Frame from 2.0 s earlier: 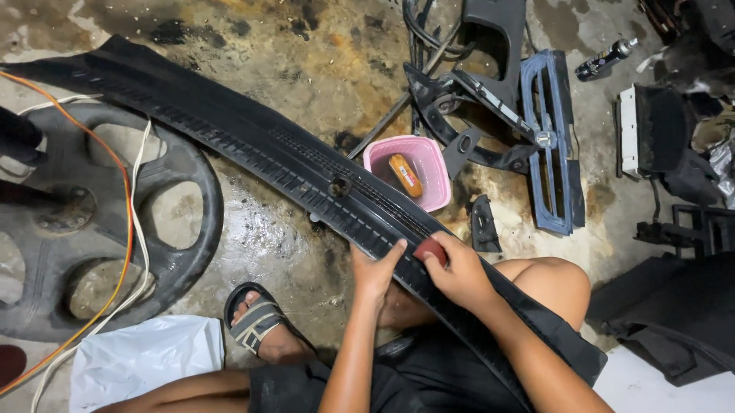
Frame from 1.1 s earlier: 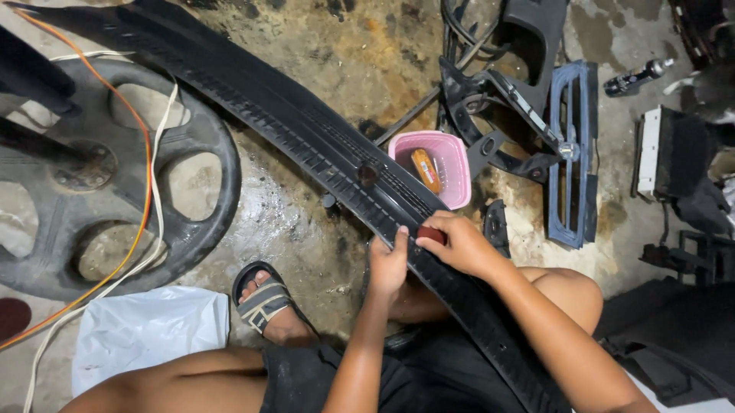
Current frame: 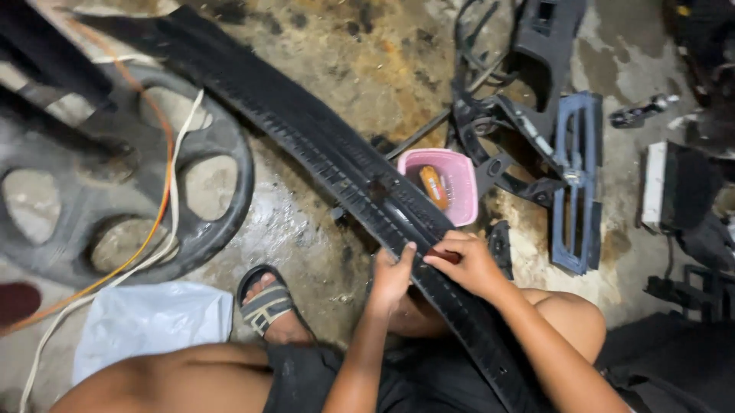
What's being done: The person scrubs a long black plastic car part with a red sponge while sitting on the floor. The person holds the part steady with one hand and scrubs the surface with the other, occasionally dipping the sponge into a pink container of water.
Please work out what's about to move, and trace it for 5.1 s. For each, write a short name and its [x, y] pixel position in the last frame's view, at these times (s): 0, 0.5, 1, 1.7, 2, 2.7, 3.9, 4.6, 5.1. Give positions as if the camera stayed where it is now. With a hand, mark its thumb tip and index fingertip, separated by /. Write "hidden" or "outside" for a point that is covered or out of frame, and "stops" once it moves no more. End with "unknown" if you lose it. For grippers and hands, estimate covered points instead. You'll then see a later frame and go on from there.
long black plastic car cowl panel: [362, 173] [363, 171] [364, 171] [364, 171] [363, 168] [377, 186] stops
red sanding sponge pad: [444, 256] [441, 250] [497, 219] [439, 203] [433, 198] [439, 282] hidden hidden [427, 280]
left hand: [407, 239]/[409, 243] [410, 238]/[413, 243] [414, 243]/[409, 238] [393, 224]/[383, 214] [392, 220]/[383, 212] [405, 241]/[402, 231] [400, 239]/[393, 231] stops
right hand: [428, 259]/[432, 256] [424, 259]/[428, 254] [483, 209]/[484, 223] [433, 211]/[433, 202] [428, 206]/[426, 196] [442, 287]/[431, 281] [431, 279]/[422, 281] [439, 275]/[428, 274] [431, 277]/[422, 282]

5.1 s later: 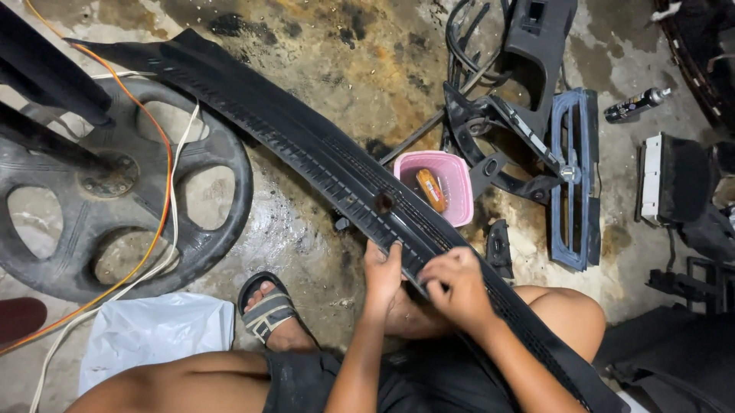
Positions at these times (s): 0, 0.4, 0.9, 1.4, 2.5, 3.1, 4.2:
red sanding sponge pad: [425, 279] [428, 275] [431, 271] [428, 274] [419, 286] [428, 272] [452, 248]
left hand: [394, 239]/[390, 233] [398, 241]/[392, 233] [399, 239]/[393, 231] [396, 241]/[393, 233] [393, 241]/[392, 229] [396, 238]/[395, 234] [443, 245]/[449, 227]
right hand: [429, 276]/[420, 282] [432, 275]/[422, 279] [435, 270]/[426, 271] [430, 271]/[422, 273] [420, 286]/[411, 286] [433, 271]/[422, 270] [440, 268]/[443, 233]

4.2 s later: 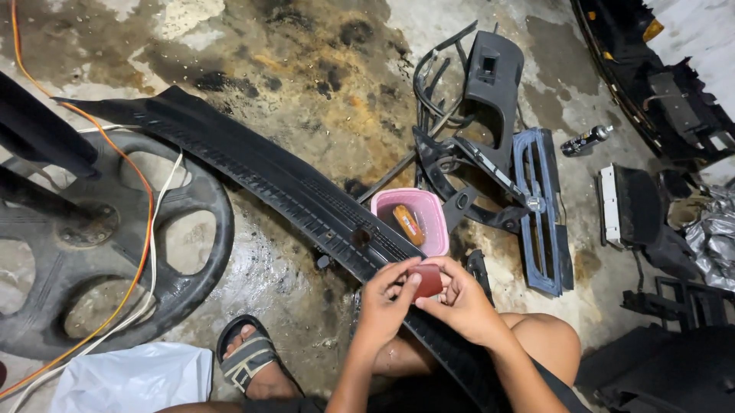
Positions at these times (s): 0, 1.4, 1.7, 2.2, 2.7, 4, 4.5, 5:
red sanding sponge pad: [425, 280] [429, 288] [428, 285] [425, 295] [425, 308] [433, 227] [401, 232] [419, 289]
left hand: [417, 277]/[421, 260] [419, 285]/[423, 272] [420, 285]/[422, 270] [421, 283]/[417, 281] [422, 291]/[422, 282] [349, 253]/[325, 241] [366, 260]/[372, 253] [372, 265]/[383, 277]
right hand: [416, 300]/[416, 265] [448, 287]/[433, 283] [435, 285]/[432, 283] [427, 293]/[427, 282] [423, 310]/[427, 304] [436, 228]/[431, 221] [406, 238]/[398, 230] [432, 292]/[418, 290]

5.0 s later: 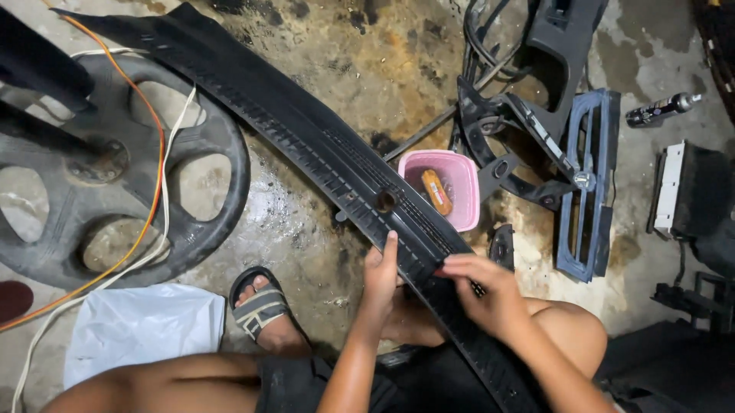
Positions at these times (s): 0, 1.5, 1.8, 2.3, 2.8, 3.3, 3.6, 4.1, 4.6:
red sanding sponge pad: [443, 273] hidden hidden [412, 300] [413, 301] [419, 299] hidden hidden hidden
right hand: [457, 278]/[442, 274] [426, 280]/[422, 282] [423, 290]/[415, 292] [417, 298]/[408, 302] [417, 304]/[406, 301] [426, 298]/[412, 295] [431, 289]/[415, 290] [433, 288]/[418, 287] [434, 286]/[418, 285]

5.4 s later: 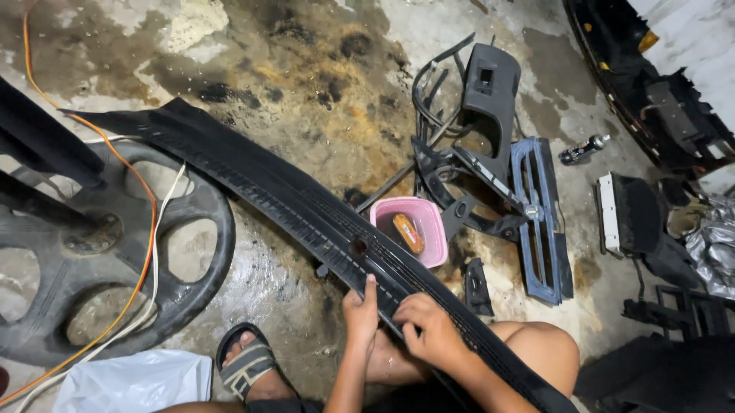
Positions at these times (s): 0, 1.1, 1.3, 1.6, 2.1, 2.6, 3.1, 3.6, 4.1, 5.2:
red sanding sponge pad: hidden hidden hidden hidden hidden hidden hidden hidden [417, 298] [398, 320]
right hand: [408, 321]/[394, 323] [411, 314]/[397, 318] [401, 323]/[390, 328] [409, 310]/[398, 314] [412, 308]/[402, 313] [404, 320]/[396, 327] [398, 320]/[398, 330] [399, 310]/[399, 318] [427, 298]/[409, 299] [402, 344]/[389, 341]

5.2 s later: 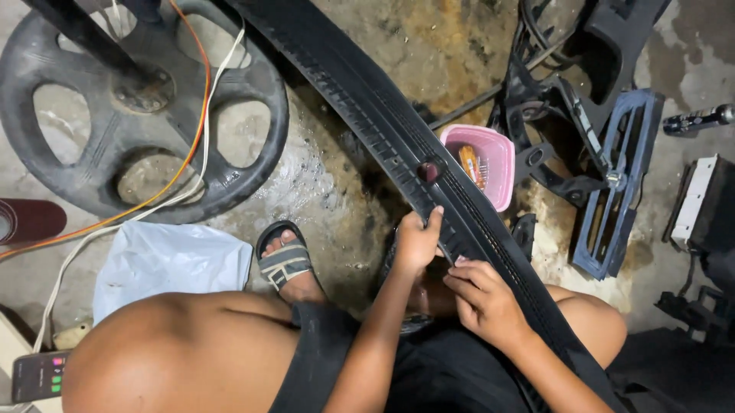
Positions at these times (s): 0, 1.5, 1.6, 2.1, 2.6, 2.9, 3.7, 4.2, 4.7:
left hand: [439, 209]/[443, 222] [441, 214]/[438, 228] [439, 215]/[439, 227] [438, 212]/[434, 227] [437, 210]/[439, 219] [438, 214]/[438, 218] [417, 196]/[425, 196] [412, 198]/[412, 218] [411, 198]/[415, 214]
right hand: [458, 287]/[444, 280] [469, 331]/[461, 304] [447, 279]/[432, 254] [443, 285]/[429, 266] [462, 325]/[448, 288] [439, 280]/[427, 251] [474, 327]/[457, 296] [440, 277]/[426, 252] [424, 244]/[412, 219]

